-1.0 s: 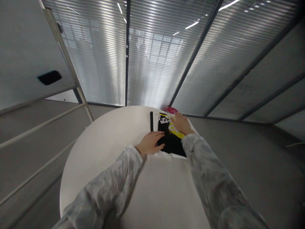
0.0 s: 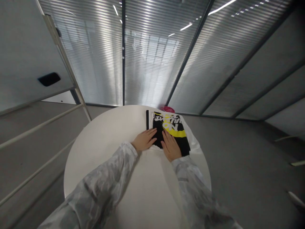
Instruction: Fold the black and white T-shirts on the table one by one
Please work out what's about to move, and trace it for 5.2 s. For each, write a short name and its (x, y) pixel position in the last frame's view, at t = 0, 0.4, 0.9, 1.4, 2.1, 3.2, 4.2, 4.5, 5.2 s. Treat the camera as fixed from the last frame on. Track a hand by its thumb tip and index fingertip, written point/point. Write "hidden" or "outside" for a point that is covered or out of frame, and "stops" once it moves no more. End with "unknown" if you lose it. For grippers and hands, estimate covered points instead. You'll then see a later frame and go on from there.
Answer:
left hand: (157, 139)/(158, 131) (148, 155)/(151, 143) (131, 182)/(139, 158) (127, 186)/(133, 158) (130, 193)/(137, 161) (131, 193)/(137, 161) (131, 189)/(137, 161) (145, 159)/(148, 143) (152, 116)/(151, 122)
right hand: (162, 142)/(163, 130) (156, 155)/(157, 140) (149, 175)/(147, 155) (154, 179)/(155, 157) (151, 182)/(149, 160) (150, 182)/(149, 159) (154, 176)/(152, 157) (179, 151)/(177, 141) (188, 128)/(187, 127)

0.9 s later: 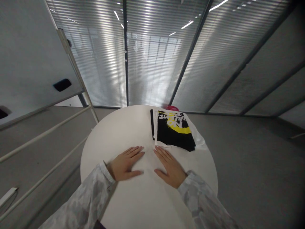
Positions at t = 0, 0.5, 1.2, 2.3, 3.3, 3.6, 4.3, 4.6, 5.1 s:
black T-shirt with yellow and white print: (175, 130) (175, 130) (175, 130) (175, 130) (175, 130) (175, 130) (175, 131) (157, 134) (150, 141)
left hand: (141, 174)/(146, 153) (137, 178)/(141, 153) (140, 184)/(145, 155) (140, 184)/(145, 156) (140, 180)/(145, 156) (152, 153)/(154, 139) (157, 114)/(156, 119) (145, 101)/(145, 107) (140, 149)/(137, 144)
right hand: (156, 169)/(154, 151) (161, 173)/(161, 152) (158, 176)/(156, 155) (158, 175)/(156, 154) (161, 170)/(158, 153) (184, 146)/(182, 137) (192, 123)/(191, 123) (178, 107)/(178, 111) (149, 145)/(152, 143)

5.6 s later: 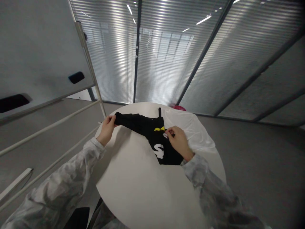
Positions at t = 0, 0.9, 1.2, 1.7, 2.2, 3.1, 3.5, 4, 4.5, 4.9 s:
black T-shirt with yellow and white print: (152, 132) (145, 130) (148, 132) (135, 145) (132, 148) (132, 122) (133, 124) (127, 129) stops
left hand: (116, 115)/(115, 118) (136, 141)/(138, 138) (133, 137)/(136, 138) (110, 150)/(114, 147) (121, 134)/(118, 131) (128, 144)/(129, 138) (116, 139)/(115, 138) (119, 139)/(118, 133) (120, 143)/(124, 131) (119, 139)/(123, 137)
right hand: (166, 131)/(167, 134) (153, 143)/(154, 146) (169, 129)/(169, 131) (169, 140)/(170, 140) (148, 133)/(148, 128) (143, 138)/(144, 132) (155, 129)/(155, 131) (137, 142)/(132, 135) (155, 142)/(157, 144) (166, 138)/(165, 139)

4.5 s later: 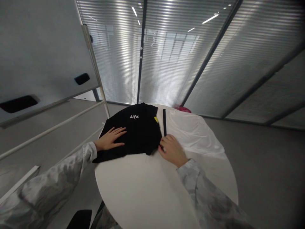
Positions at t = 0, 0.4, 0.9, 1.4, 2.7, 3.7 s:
white T-shirt: (192, 132) (192, 132) (192, 132) (194, 131) (179, 139) (178, 141)
left hand: (123, 145)/(127, 132) (123, 141)/(126, 139) (157, 143)/(156, 136) (154, 143)/(152, 143) (163, 153)/(162, 152) (158, 147)/(157, 146)
right hand: (160, 145)/(161, 148) (171, 142)/(170, 142) (189, 134)/(189, 132) (194, 131)/(193, 131) (167, 143)/(165, 135) (185, 136)/(185, 136)

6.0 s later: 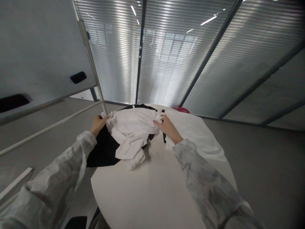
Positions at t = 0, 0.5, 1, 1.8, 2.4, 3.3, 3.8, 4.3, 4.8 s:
white T-shirt: (134, 134) (133, 132) (133, 108) (135, 118) (132, 115) (130, 126) stops
white T-shirt: (194, 132) (194, 132) (194, 132) (194, 132) (194, 132) (194, 132) (194, 132) (199, 137) (196, 138)
right hand: (157, 118)/(159, 116) (155, 117)/(155, 117) (150, 93)/(152, 92) (144, 120)/(142, 120) (155, 113)/(154, 111) (172, 140)/(173, 132) (187, 142)/(185, 143) (178, 143)/(176, 144) (170, 150)/(167, 149)

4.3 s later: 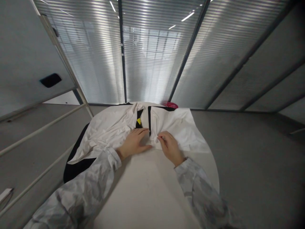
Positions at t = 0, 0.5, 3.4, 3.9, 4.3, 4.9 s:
white T-shirt: (177, 129) (175, 130) (126, 131) (123, 129) (111, 121) (110, 122)
left hand: (152, 147)/(152, 132) (145, 142)/(151, 139) (117, 122)/(110, 119) (103, 115)/(100, 116) (81, 110)/(79, 114) (98, 131)/(100, 130)
right hand: (160, 138)/(158, 139) (151, 145)/(148, 145) (128, 116)/(135, 112) (131, 116)/(132, 117) (138, 120)/(139, 119) (123, 124)/(123, 125)

